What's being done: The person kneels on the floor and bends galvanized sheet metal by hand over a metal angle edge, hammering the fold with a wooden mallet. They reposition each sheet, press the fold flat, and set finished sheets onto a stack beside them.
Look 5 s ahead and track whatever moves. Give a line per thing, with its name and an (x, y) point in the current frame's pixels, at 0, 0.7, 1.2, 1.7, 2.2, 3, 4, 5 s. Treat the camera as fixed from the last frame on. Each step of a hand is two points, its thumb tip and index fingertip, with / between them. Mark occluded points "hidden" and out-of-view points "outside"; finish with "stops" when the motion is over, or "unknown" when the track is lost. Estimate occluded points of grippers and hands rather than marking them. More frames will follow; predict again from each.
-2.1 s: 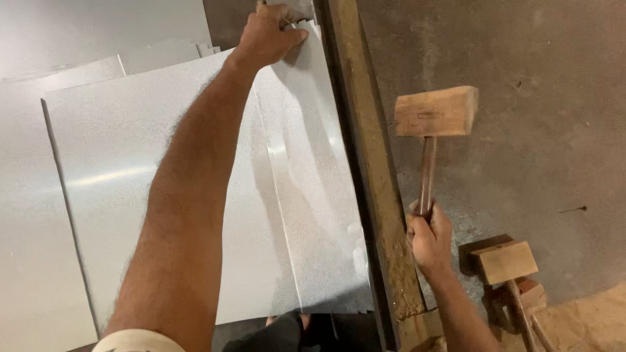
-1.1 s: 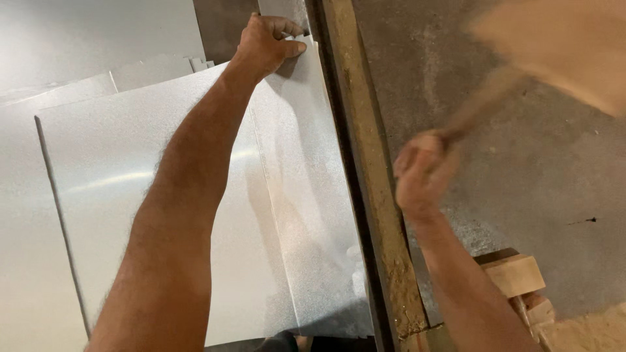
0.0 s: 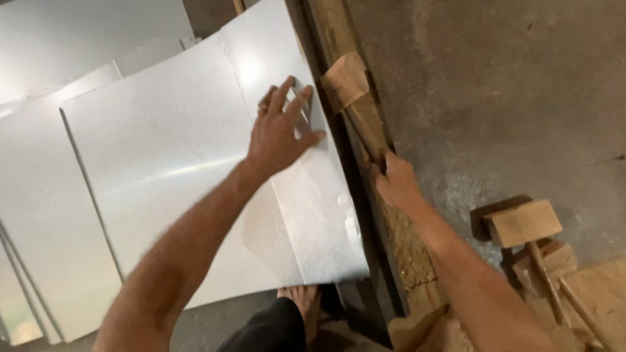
wooden mallet with dark handle: (352, 93) (381, 109) (369, 121) (377, 204) (410, 228) (463, 11) (383, 71) (528, 100)
galvanized metal sheet: (210, 166) (203, 187) (195, 189) (202, 191) (201, 188) (202, 183) (202, 184) (200, 189)
left hand: (321, 141)/(307, 89) (339, 207)/(321, 142) (338, 207)/(316, 140) (334, 208)/(316, 141) (343, 190)/(314, 126) (350, 177)/(315, 113) (341, 187)/(317, 114) (338, 184)/(316, 114)
right hand: (371, 163)/(378, 165) (371, 147)/(386, 138) (395, 206)/(404, 213) (415, 273)/(432, 271) (423, 292)/(434, 296) (393, 77)/(383, 101) (407, 124)/(400, 150) (454, 184)/(440, 198)

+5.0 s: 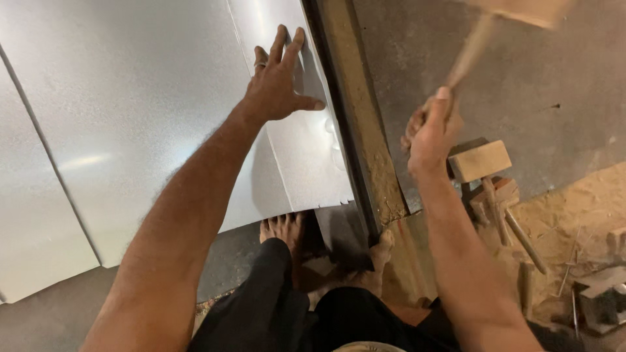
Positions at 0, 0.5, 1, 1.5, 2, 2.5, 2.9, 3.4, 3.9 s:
wooden mallet with dark handle: (499, 12) (389, 114) (500, 189) (471, 166) (386, 116) (470, 85) (382, 33) outside outside
galvanized metal sheet: (171, 108) (178, 96) (185, 106) (187, 90) (189, 85) (187, 80) (192, 93) (188, 108) (192, 104)
left hand: (320, 109)/(298, 31) (312, 107)/(294, 34) (306, 112)/(292, 79) (305, 107)/(294, 54) (305, 106)/(290, 34) (309, 111)/(288, 32) (309, 114)/(287, 36) (313, 116)/(290, 38) (315, 117)/(294, 38)
right hand: (430, 102)/(416, 121) (405, 166)/(409, 177) (435, 215)/(419, 227) (433, 208)/(418, 221) (393, 168)/(386, 181) (390, 125)/(382, 135) (371, 95)/(364, 107) (364, 43)/(359, 60) outside

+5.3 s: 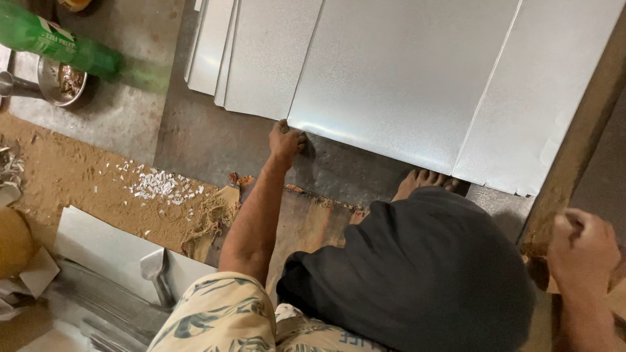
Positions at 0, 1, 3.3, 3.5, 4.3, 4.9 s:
pale wooden mallet: outside outside (544, 202) (623, 199) (605, 105) outside
galvanized metal sheet: (440, 68) (519, 131) hidden hidden outside outside
left hand: (301, 129)/(291, 115) outside unknown
right hand: (567, 222)/(571, 226) (541, 181)/(560, 165) (562, 236)/(550, 248) (599, 229)/(579, 239) (607, 148)/(585, 168) outside/(609, 131)

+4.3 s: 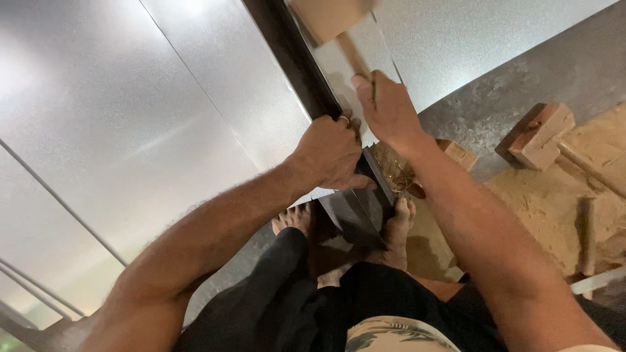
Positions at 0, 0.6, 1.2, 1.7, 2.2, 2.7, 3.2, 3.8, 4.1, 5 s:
pale wooden mallet: (335, 18) outside outside outside outside (476, 84) (554, 65) (549, 122) (549, 122) (541, 102)
galvanized metal sheet: (460, 34) (448, 11) outside outside outside outside outside stops
galvanized metal sheet: (152, 112) (152, 112) (152, 112) (152, 112) (152, 112) (152, 112) (152, 112) (137, 200) (25, 216) outside
left hand: (370, 192)/(336, 142) (355, 115)/(329, 75) (351, 125)/(329, 94) (350, 122)/(323, 95) (343, 113)/(329, 98) (373, 109)/(355, 87) (331, 145)/(329, 125) (162, 243)/(170, 236) (174, 302)/(158, 329) (300, 59)/(301, 30)
right hand: (365, 71)/(372, 90) (352, 24)/(358, 41) outside outside (343, 31)/(355, 61) (395, 122)/(400, 123) (501, 103)/(499, 110) (326, 196)/(317, 176) (326, 177)/(309, 159) (487, 149)/(508, 152)

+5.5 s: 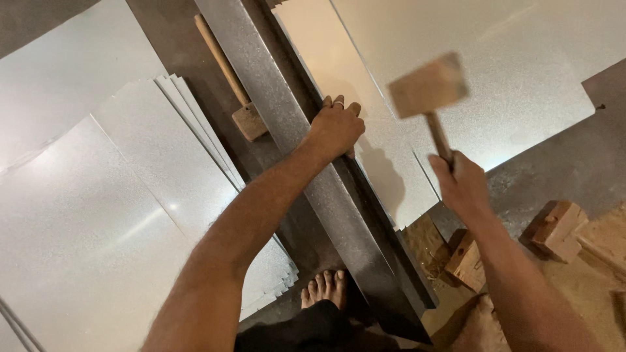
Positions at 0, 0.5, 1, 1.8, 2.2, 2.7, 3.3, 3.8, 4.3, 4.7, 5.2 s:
pale wooden mallet: (429, 95) (302, 12) (322, 41) (357, 70) (353, 77) (366, 108) (427, 183) (424, 232) (473, 208) (430, 169) (393, 141)
galvanized metal sheet: (450, 54) (454, 81) (457, 92) (456, 112) (463, 118) (460, 135) (451, 183) (391, 183) (389, 193) (438, 186) (442, 172)
left hand: (346, 156)/(348, 132) (348, 159)/(344, 146) (345, 152)/(343, 147) (368, 181)/(366, 177) (368, 190)/(366, 187) (376, 192)/(375, 190) (343, 156)/(338, 146) (339, 158)/(324, 145) (360, 200)/(362, 171) (387, 293)/(371, 239) (390, 297)/(367, 241)
right hand: (438, 158)/(444, 174) (328, 51)/(338, 76) (362, 81)/(366, 107) (382, 110)/(386, 135) (380, 117)/(390, 144) (391, 147)/(401, 170) (429, 228)/(432, 243) (439, 265)/(437, 281) (464, 248)/(454, 272) (419, 208)/(416, 227) (393, 178)/(395, 196)

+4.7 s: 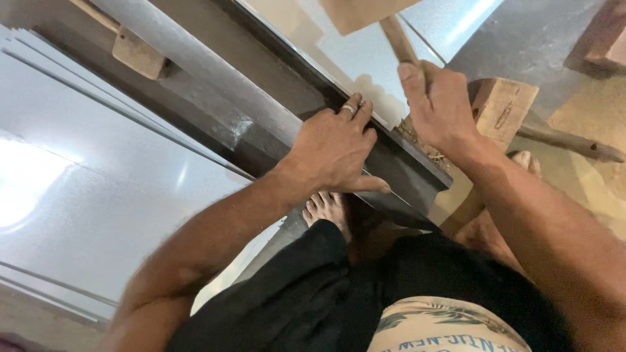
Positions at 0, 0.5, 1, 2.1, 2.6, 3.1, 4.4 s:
pale wooden mallet: (372, 10) outside outside outside outside outside outside
galvanized metal sheet: (425, 24) outside outside outside outside stops
galvanized metal sheet: (83, 181) (83, 181) (83, 181) (83, 181) (83, 181) (83, 181) (241, 174)
left hand: (381, 189)/(353, 131) (385, 193)/(350, 135) (388, 188)/(358, 127) (365, 24)/outside (221, 110)/(208, 90) (264, 230)/(270, 212) (320, 219)/(329, 220)
right hand: (401, 70)/(407, 95) (353, 41)/(370, 63) outside/(304, 1) (429, 41)/(435, 36) outside (350, 143)/(346, 150) (379, 100)/(413, 101)

